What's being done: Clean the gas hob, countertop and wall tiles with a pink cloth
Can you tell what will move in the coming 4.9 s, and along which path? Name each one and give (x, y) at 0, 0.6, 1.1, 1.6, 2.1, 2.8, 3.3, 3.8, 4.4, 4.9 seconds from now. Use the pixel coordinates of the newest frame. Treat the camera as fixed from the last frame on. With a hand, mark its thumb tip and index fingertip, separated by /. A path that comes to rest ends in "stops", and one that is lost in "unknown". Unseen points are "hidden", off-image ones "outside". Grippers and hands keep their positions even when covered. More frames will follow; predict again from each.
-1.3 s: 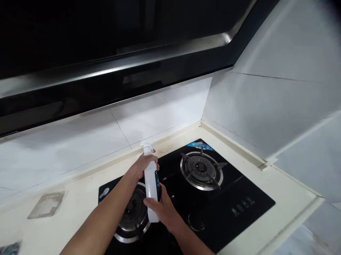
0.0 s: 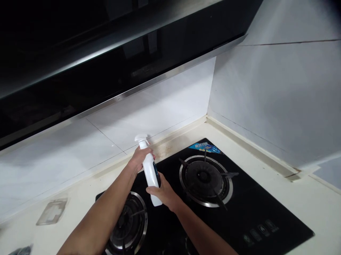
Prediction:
white spray bottle: (150, 173) (151, 179) (149, 189) (155, 183) (152, 179) outside outside outside outside outside
left hand: (154, 152)/(150, 145) (148, 154)/(145, 150) (147, 159)/(146, 157) (157, 155)/(153, 152) (154, 154)/(150, 150) (74, 252)/(75, 242) outside outside outside outside
right hand: (148, 190)/(152, 174) (152, 197)/(150, 185) (152, 209)/(151, 193) (154, 198)/(161, 180) (153, 196)/(161, 177) outside/(109, 232) outside outside outside outside

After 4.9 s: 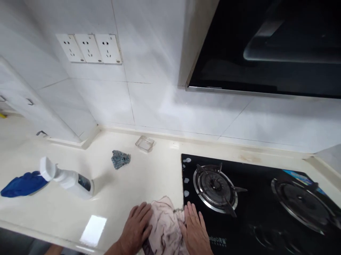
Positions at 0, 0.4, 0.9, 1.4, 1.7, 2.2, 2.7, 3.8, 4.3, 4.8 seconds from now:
pink cloth with purple stripe: (164, 228) (168, 234) (170, 224) (173, 228) (163, 224) (161, 206) (164, 192) (165, 193) (161, 203) (150, 208)
left hand: (149, 225)/(155, 212) (148, 223)/(152, 217) (130, 223)/(135, 219) (144, 225)/(150, 212) (135, 226)/(142, 212) (139, 217)/(139, 199) (139, 216)/(141, 202) (139, 215)/(140, 205) (138, 213)/(140, 206) (123, 182)/(124, 184)
right hand: (180, 222)/(183, 207) (191, 228)/(193, 216) (213, 213)/(212, 209) (191, 209)/(187, 203) (179, 210)/(183, 203) (174, 177)/(181, 172) (181, 163)/(190, 159) (174, 174)/(178, 166) (174, 191)/(175, 183) (172, 218)/(174, 207)

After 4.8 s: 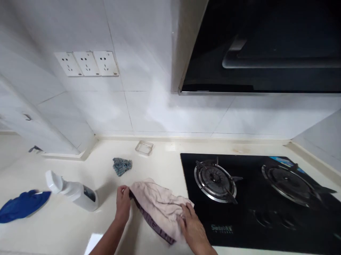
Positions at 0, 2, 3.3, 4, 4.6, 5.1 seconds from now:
pink cloth with purple stripe: (160, 208) (177, 196) (171, 193) (172, 195) (174, 208) (173, 199)
left hand: (129, 187)/(130, 190) (181, 167)/(181, 164) (179, 171)/(183, 168) (179, 177)/(183, 173) (181, 174)/(183, 171) (181, 179)/(184, 174)
right hand: (180, 217)/(181, 206) (183, 216)/(179, 207) (184, 206)/(179, 197) (188, 202)/(185, 193) (195, 209)/(191, 203) unknown

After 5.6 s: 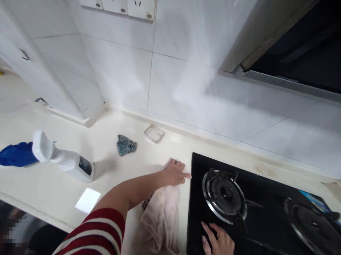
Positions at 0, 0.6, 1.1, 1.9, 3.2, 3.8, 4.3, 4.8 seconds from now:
pink cloth with purple stripe: (163, 209) (163, 206) (153, 236) (153, 245) outside (165, 231) (161, 225) (164, 203)
left hand: (185, 180)/(188, 178) (183, 191)/(188, 189) (182, 210)/(188, 208) (178, 236)/(186, 238) (182, 220)/(187, 206) (139, 208)/(149, 194) (169, 222)/(172, 209) (179, 200)/(183, 190)

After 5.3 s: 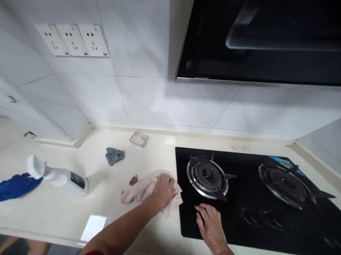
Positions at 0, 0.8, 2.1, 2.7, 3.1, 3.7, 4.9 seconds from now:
pink cloth with purple stripe: (153, 190) (155, 192) (156, 153) (156, 155) (157, 159) (157, 210) (198, 207)
left hand: (174, 189)/(174, 182) (177, 201)/(178, 188) (174, 153)/(174, 149) (173, 156)/(174, 152) (174, 166)/(175, 160) (178, 243)/(180, 227) (202, 223)/(208, 210)
right hand: (199, 214)/(196, 207) (199, 216)/(196, 208) (172, 163)/(172, 159) (172, 175)/(171, 168) (171, 180)/(168, 175) unknown

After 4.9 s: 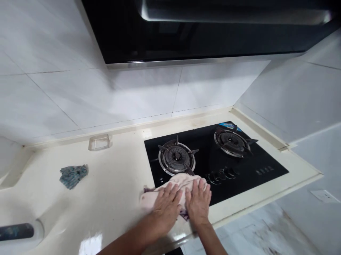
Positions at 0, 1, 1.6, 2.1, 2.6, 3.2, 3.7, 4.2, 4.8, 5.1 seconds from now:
pink cloth with purple stripe: (175, 193) (139, 158) (138, 175) (181, 195) (194, 192) (199, 158) (206, 155) (211, 159) (224, 160) hidden
left hand: (180, 207)/(182, 192) (140, 158)/(141, 150) (140, 183)/(142, 172) (153, 210)/(163, 202) (175, 210)/(181, 200) unknown
right hand: (187, 190)/(194, 181) (143, 149)/(148, 142) (142, 170)/(142, 163) (194, 190)/(191, 183) (188, 187)/(190, 178) (198, 151)/(195, 145) (201, 154)/(202, 145) (215, 155)/(216, 150) (231, 157)/(233, 156) unknown

